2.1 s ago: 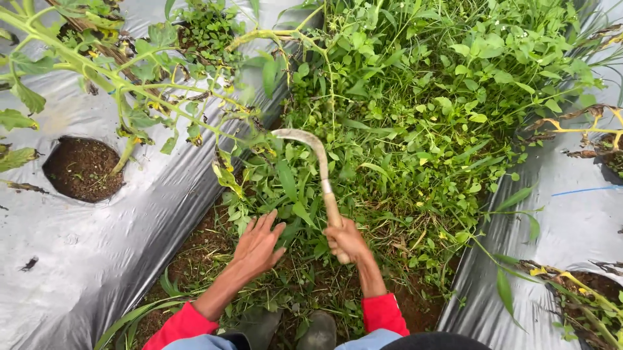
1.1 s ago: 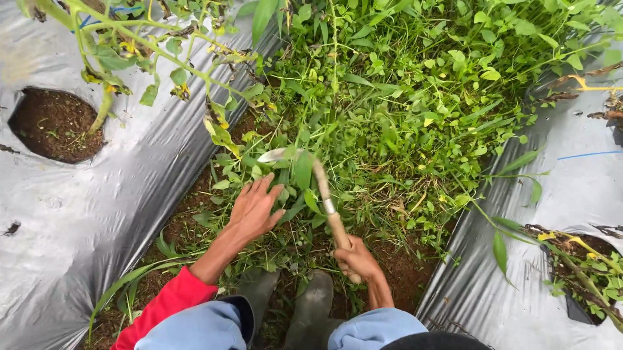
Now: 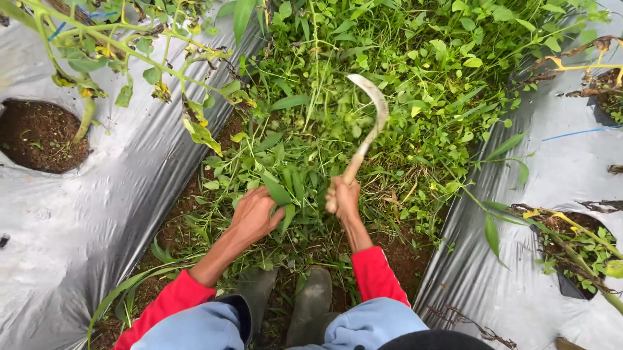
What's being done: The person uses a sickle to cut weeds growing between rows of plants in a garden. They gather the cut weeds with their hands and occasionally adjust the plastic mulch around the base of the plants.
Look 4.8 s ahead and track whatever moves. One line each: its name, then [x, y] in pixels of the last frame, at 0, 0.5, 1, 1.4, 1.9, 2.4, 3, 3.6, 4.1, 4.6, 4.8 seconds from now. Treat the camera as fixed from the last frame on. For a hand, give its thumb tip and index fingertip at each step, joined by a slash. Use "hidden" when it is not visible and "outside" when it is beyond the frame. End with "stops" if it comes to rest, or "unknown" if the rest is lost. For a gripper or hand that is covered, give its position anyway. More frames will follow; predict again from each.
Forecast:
sickle with wooden handle: [364, 148] [327, 181] [340, 171] [413, 178] [419, 191] [388, 166] [282, 185] [333, 144] [339, 134] [355, 166] [309, 212]
bunch of cut green weeds: [279, 187] [263, 184] [256, 184] [275, 188] [283, 208] [270, 201] [256, 200] [255, 199] [260, 201] [282, 207] [280, 214]
left hand: [283, 209]/[277, 209] [247, 168]/[244, 188] [240, 190]/[233, 207] [270, 201]/[259, 166] [258, 221]/[268, 218] [253, 204]/[262, 199] [238, 202]/[251, 190] [238, 208]/[249, 196] [244, 209]/[252, 197] [270, 220]/[279, 208] [273, 221]/[290, 210]
right hand: [331, 182]/[334, 178] [314, 230]/[316, 227] [323, 218]/[326, 217] [365, 202]/[369, 202] [365, 203]/[367, 203] [344, 196]/[346, 194] [300, 222]/[299, 216] [313, 188]/[315, 184] [317, 180]/[319, 177] [332, 210]/[334, 208] [312, 246]/[315, 243]

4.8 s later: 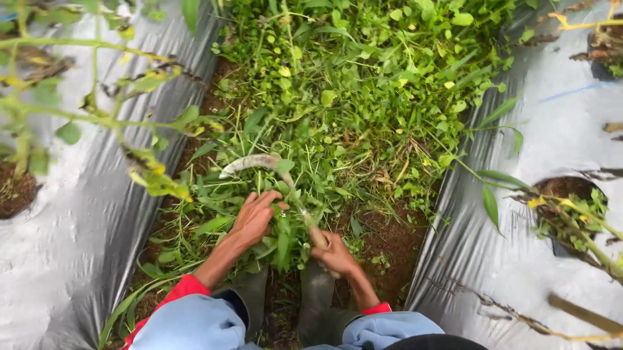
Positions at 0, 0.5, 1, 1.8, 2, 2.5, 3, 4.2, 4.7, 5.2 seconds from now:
sickle with wooden handle: [303, 211] [409, 214] [404, 230] [388, 262] [413, 259] [396, 256] [407, 290] [372, 250] [319, 262] [324, 240]
bunch of cut green weeds: [273, 214] [302, 223] [309, 218] [325, 239] [333, 247] [326, 244] [326, 239] [316, 229] [292, 230] [266, 230]
left hand: [266, 222]/[282, 208] [295, 228]/[310, 222] [299, 221]/[310, 214] [319, 243]/[335, 236] [323, 250]/[340, 248] [312, 240]/[329, 238] [315, 234]/[332, 235] [318, 220]/[321, 220] [283, 225]/[294, 220] [248, 229]/[261, 224]
right hand: [311, 246]/[313, 242] [373, 234]/[375, 238] [363, 248]/[364, 249] [357, 281]/[362, 278] [367, 275]/[371, 273] [355, 270]/[353, 273] [369, 287]/[372, 288] [344, 283]/[345, 280] [317, 295]/[320, 293] [318, 279]/[320, 276]

